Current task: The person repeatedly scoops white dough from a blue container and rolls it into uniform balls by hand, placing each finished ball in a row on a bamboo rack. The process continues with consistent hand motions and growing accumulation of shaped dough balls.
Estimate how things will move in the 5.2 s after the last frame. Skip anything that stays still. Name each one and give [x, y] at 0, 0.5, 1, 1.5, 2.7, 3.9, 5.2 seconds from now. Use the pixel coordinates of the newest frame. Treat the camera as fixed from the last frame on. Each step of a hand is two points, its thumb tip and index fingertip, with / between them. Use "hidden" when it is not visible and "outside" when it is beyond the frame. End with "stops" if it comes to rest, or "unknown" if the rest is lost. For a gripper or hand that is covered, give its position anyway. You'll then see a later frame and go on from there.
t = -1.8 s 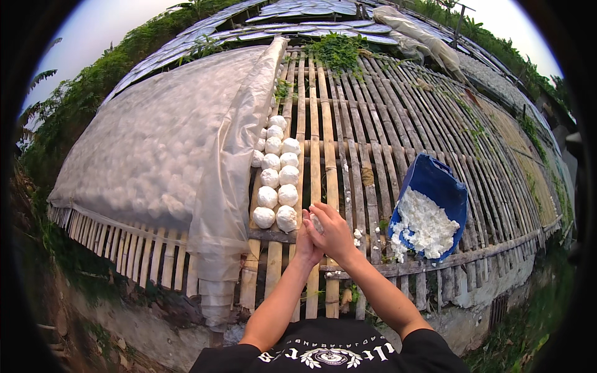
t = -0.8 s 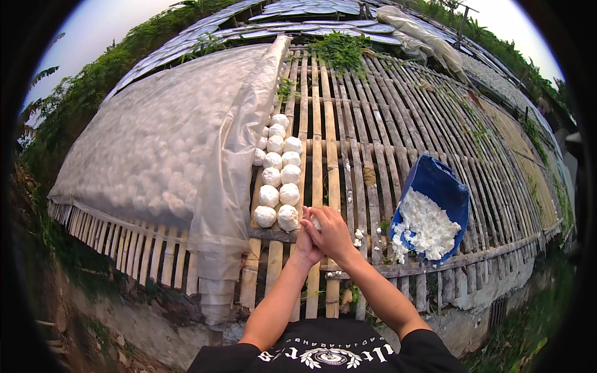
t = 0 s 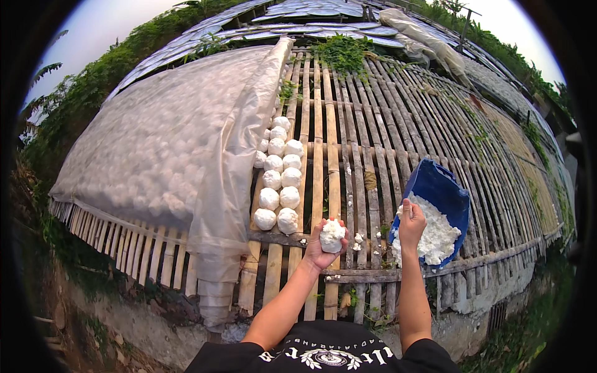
white dough ball: [331, 236] [338, 231] [328, 232] [319, 235] [318, 230] [317, 232] [316, 208]
left hand: [322, 220]/[331, 219] [328, 216]/[343, 212] [319, 215]/[338, 217] [309, 213]/[332, 213] [303, 215]/[330, 214] [310, 216]/[333, 216] [300, 196]/[324, 193]
right hand: [403, 202]/[404, 208] [336, 223]/[341, 213] [327, 223]/[329, 208] [317, 221]/[321, 202] [312, 224]/[317, 216] [304, 232]/[314, 222] [307, 203]/[310, 197]

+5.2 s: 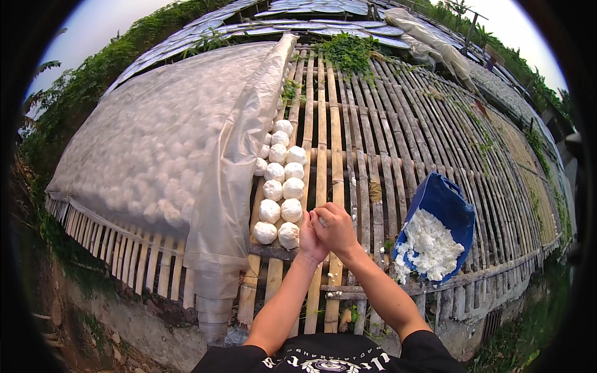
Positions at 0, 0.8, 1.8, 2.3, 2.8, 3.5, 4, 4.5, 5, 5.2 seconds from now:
white dough ball: [320, 224] [321, 220] [296, 142] stops
white dough ball: hidden hidden hidden hidden hidden hidden [414, 237] [434, 230] [443, 227] [440, 226]
left hand: [303, 209]/[327, 206] [314, 206]/[336, 202] [340, 227]/[354, 229] [333, 250]/[347, 253] [353, 279]/[364, 284] [394, 260]/[397, 261] [399, 243]/[399, 245] [420, 270]/[421, 258] [418, 257]/[422, 250] [417, 234]/[419, 227]
right hand: [311, 219]/[314, 211] [308, 219]/[315, 203] [291, 131]/[298, 135] [429, 184]/[424, 186] [402, 244]/[419, 218] [407, 247]/[409, 220] [410, 239]/[410, 231] [428, 231]/[431, 218] [440, 226]/[440, 218] [437, 226]/[439, 218]

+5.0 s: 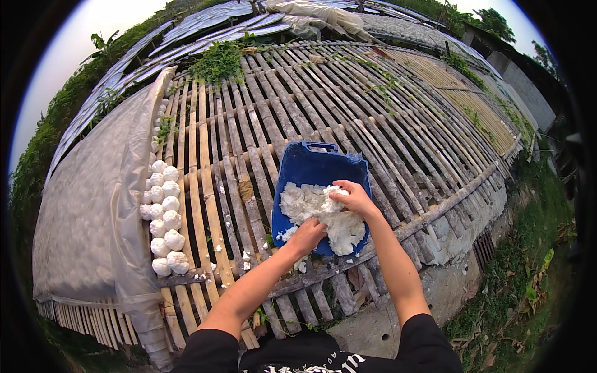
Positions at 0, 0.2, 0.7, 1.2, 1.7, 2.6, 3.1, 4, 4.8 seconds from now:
white dough ball: [337, 194] [335, 193] [310, 207] [316, 207] [310, 215] [287, 229] [287, 245] [269, 248] [239, 271]
left hand: [325, 235]/[326, 226] [312, 212]/[312, 204] [298, 193]/[318, 195] [297, 196]/[309, 194] [302, 202]/[309, 202] [280, 216]/[296, 217] [275, 229]/[286, 232] [253, 234]/[271, 229] [223, 260]/[240, 251]
right hand: [329, 195]/[332, 185] [328, 196]/[332, 185] [307, 205]/[310, 194] [318, 197]/[320, 193] [307, 199]/[316, 200] [279, 225]/[284, 213] [299, 222]/[299, 211] [263, 243]/[265, 232] [224, 268]/[228, 258]

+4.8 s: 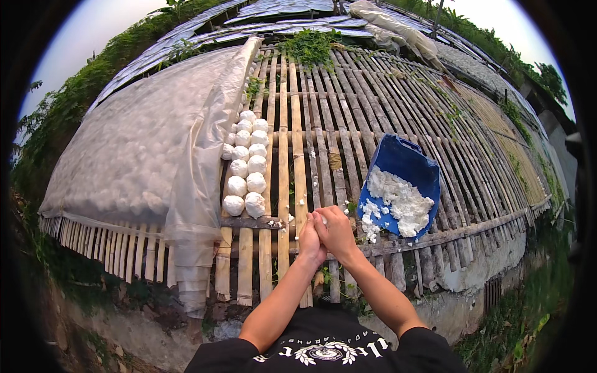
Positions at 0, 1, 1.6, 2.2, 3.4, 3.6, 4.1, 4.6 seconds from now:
white dough ball: [320, 226] [293, 223] [285, 219] [278, 224] [275, 215] [273, 217] [270, 213] [272, 211]
left hand: [304, 214]/[322, 210] [274, 208]/[301, 208] [266, 208]/[294, 205] [269, 211]/[289, 211] [264, 204]/[291, 199] [262, 197]/[289, 196] [260, 196]/[287, 196] [258, 199]/[284, 196]
right hand: [315, 216]/[318, 210] [284, 218]/[287, 207] [270, 221]/[278, 208] [269, 220]/[274, 211] [260, 214]/[266, 206] [256, 222]/[261, 198] [258, 216]/[264, 191] [254, 218]/[260, 196]

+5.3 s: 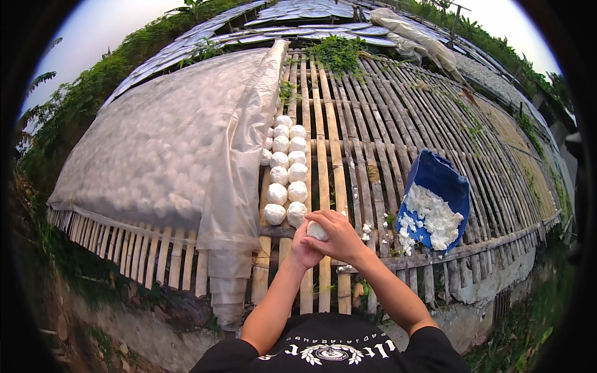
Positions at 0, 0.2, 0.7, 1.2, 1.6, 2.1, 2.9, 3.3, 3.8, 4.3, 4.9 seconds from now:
white dough ball: [317, 230] [317, 225] [318, 229] [314, 232] [312, 223] [313, 225] [314, 222] [313, 217] [313, 144] [301, 125] [300, 121]
left hand: [301, 213]/[327, 212] [304, 216]/[321, 209] [303, 218]/[325, 216] [304, 216]/[328, 213] [303, 211]/[323, 203] [301, 209]/[324, 206] [300, 207]/[323, 206] [296, 206]/[319, 202] [296, 163]/[309, 165] [311, 194]/[322, 190] [319, 207]/[333, 205]
right hand: [306, 236]/[311, 215] [308, 229]/[312, 212] [305, 233]/[311, 220] [302, 236]/[309, 216] [301, 225]/[309, 202] [303, 234]/[309, 209] [302, 233]/[306, 206] [307, 230]/[304, 204] [304, 150]/[306, 139] [298, 132]/[301, 121] [319, 119]/[322, 113]

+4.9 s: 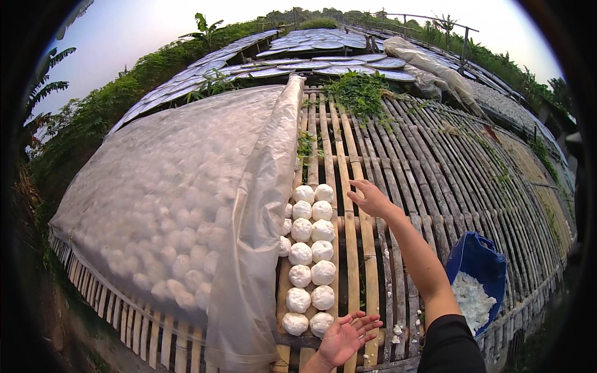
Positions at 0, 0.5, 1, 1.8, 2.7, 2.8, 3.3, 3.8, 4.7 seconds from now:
white dough lump: hidden hidden hidden hidden [443, 302] [450, 294] [458, 298] [464, 289] [439, 299]
left hand: [348, 316]/[365, 315] [432, 344]/[431, 336] [440, 332]/[446, 317] [439, 325]/[442, 307] [444, 320]/[439, 309] [445, 316]/[439, 307] [458, 276]/[466, 282] [457, 276]/[458, 270] [438, 282]/[441, 284]
right hand: [349, 195]/[352, 183] [481, 308]/[486, 297] [455, 328]/[454, 315] [442, 296]/[444, 282] [448, 310]/[443, 299] [452, 302]/[450, 289] [461, 307]/[467, 282] [470, 283]/[466, 278] [444, 298]/[445, 285]

